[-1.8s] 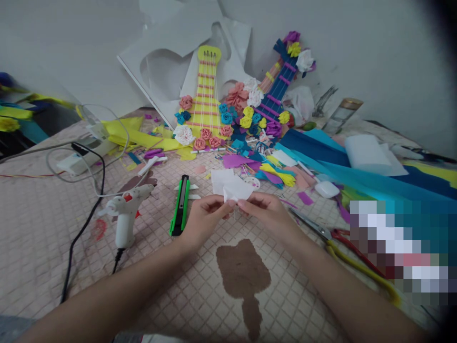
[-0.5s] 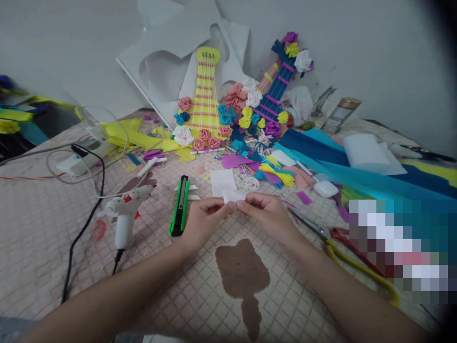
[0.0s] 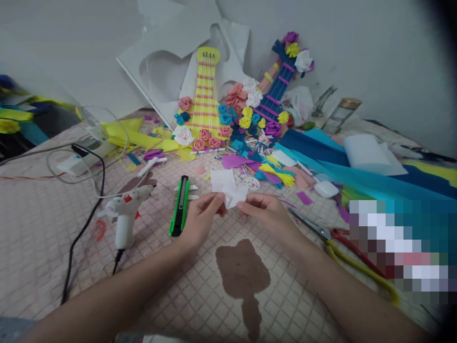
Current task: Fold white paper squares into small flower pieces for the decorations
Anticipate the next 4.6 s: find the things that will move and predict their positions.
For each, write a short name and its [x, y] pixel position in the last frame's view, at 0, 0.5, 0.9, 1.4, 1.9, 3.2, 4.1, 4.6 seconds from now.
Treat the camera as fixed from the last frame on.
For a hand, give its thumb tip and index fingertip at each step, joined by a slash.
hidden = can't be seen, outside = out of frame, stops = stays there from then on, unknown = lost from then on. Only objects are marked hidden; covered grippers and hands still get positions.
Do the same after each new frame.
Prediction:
folded white paper square: [235, 197] [235, 203] [232, 207] stops
left hand: [224, 196]/[226, 212] [229, 199]/[233, 206] [235, 206]/[236, 213] [235, 205]/[234, 215] [234, 206]/[236, 214] [239, 211]/[235, 222] [237, 210]/[229, 225] [235, 207]/[228, 222]
right hand: [238, 204]/[245, 214] [241, 200]/[245, 210] [239, 202]/[244, 209] [242, 202]/[242, 201] [241, 206]/[236, 204] stops

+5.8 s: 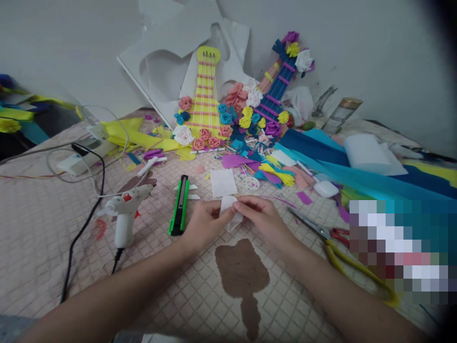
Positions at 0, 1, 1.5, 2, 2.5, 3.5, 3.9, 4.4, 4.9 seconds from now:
left hand: [237, 208]/[229, 224] [232, 200]/[229, 200] [232, 206]/[235, 203] [230, 201]/[233, 200] [232, 203]/[232, 200] [232, 204]/[233, 202] [234, 205]/[235, 206] stops

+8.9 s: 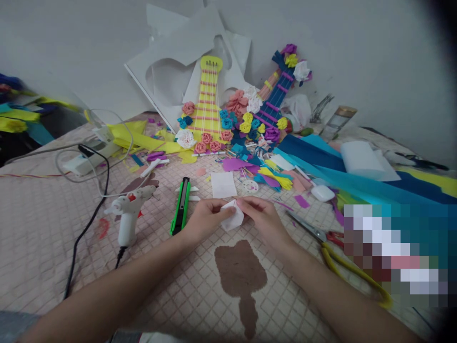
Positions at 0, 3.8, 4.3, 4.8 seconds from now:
left hand: [237, 209]/[236, 216] [236, 213]/[233, 217] [234, 218]/[230, 222] [235, 208]/[233, 211]

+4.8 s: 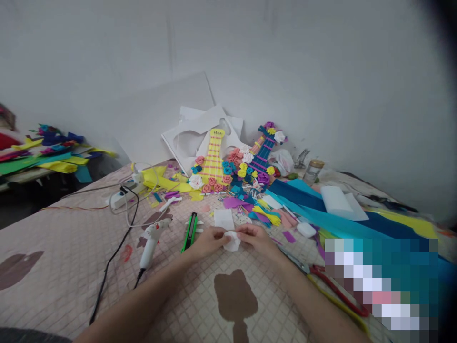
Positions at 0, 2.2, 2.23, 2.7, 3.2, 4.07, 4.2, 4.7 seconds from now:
folded white paper square: [231, 241] [234, 250] [234, 250] [234, 250] [234, 250] [236, 261] [237, 262] [240, 263]
right hand: [237, 235]/[235, 233] [252, 224]/[253, 230] [253, 224]/[253, 230] [245, 234]/[242, 235] [241, 246]/[239, 247] [240, 254]/[236, 254] [239, 249]/[235, 251] [247, 242]/[242, 242]

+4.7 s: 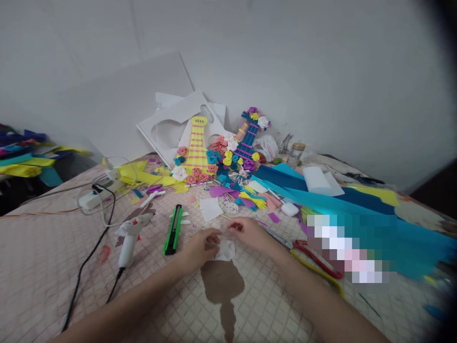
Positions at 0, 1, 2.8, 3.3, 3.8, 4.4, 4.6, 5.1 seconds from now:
white pen: hidden [241, 171] [258, 171] [261, 165] [273, 170] [196, 187] stops
left hand: [215, 249]/[223, 237] [211, 238]/[219, 234] [214, 237]/[221, 235] [214, 238]/[221, 237] [214, 239]/[222, 237] [214, 240]/[222, 238] [213, 241]/[222, 237] [212, 235]/[218, 233]
right hand: [233, 228]/[228, 229] [248, 176]/[248, 175] [261, 160]/[263, 164] [271, 157]/[272, 160] [286, 160]/[287, 165] [203, 184]/[204, 184] [209, 189]/[207, 187] [229, 212]/[225, 212]

